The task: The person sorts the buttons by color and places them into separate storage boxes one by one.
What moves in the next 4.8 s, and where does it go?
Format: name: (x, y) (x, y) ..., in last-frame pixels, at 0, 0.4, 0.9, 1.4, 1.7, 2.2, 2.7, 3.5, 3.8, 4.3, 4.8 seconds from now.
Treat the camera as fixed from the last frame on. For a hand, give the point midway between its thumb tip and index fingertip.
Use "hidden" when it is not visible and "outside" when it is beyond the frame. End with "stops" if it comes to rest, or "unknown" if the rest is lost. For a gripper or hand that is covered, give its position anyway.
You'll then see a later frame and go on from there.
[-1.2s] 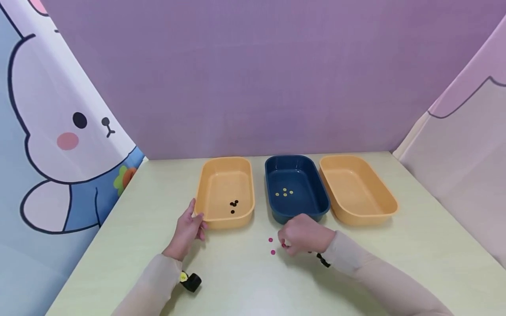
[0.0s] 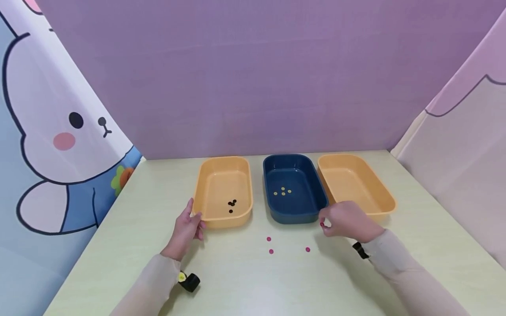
small pink button: (322, 224) (331, 211) (339, 191) (342, 174) (342, 170) (340, 172) (343, 177) (340, 188) stops
right hand: (323, 227) (331, 215) (339, 194) (345, 176) (343, 171) (343, 175) (344, 181) (341, 179) (335, 174) (327, 185) (319, 199)

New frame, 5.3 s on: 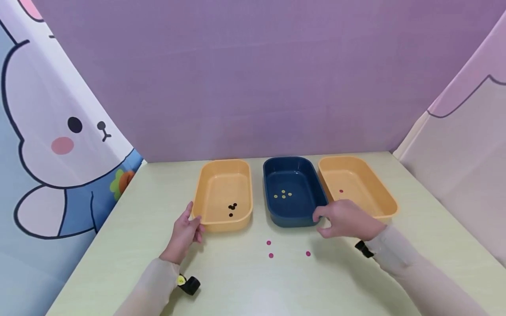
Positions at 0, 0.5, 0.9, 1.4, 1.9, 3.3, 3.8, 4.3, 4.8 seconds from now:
small pink button: (308, 254) (308, 254) (308, 254) (308, 254) (308, 253) (316, 225) (324, 201) (330, 185) (341, 182)
right hand: (316, 227) (313, 250) (311, 254) (310, 257) (310, 257) (318, 228) (326, 204) (331, 187) (342, 187)

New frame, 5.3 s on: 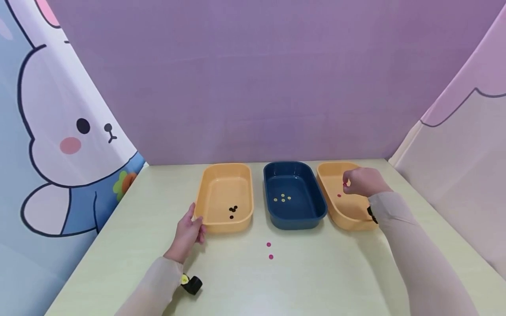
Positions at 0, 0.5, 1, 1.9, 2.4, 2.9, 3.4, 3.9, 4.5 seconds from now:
small pink button: (345, 184) (341, 179) (335, 175) (334, 185) (332, 194) stops
right hand: (345, 188) (342, 184) (337, 173) (336, 189) (334, 183) (311, 177) (286, 192) (273, 228) (272, 254)

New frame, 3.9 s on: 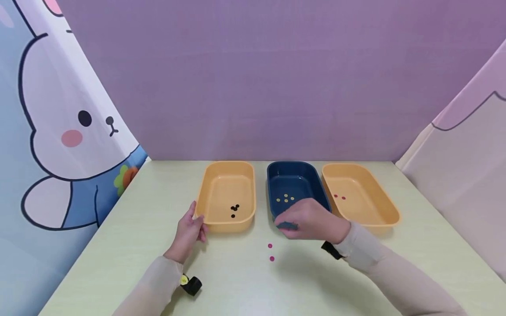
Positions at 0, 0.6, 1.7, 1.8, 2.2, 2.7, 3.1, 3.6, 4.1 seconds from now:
right hand: (276, 228) (274, 254) (270, 260) stops

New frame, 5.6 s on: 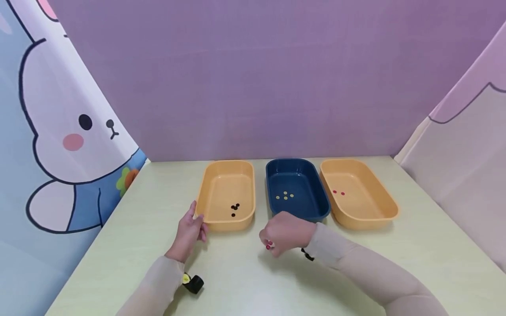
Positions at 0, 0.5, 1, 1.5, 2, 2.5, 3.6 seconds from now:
small pink button: (268, 247) (280, 226) (297, 215) (320, 204) (340, 196) (348, 192) (342, 178)
right hand: (270, 249) (283, 229) (299, 218) (322, 206) (342, 199) (349, 196) (342, 182)

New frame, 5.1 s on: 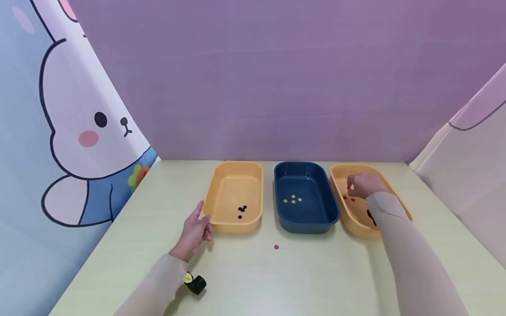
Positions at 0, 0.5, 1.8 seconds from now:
right hand: (349, 191) (344, 181) (290, 196)

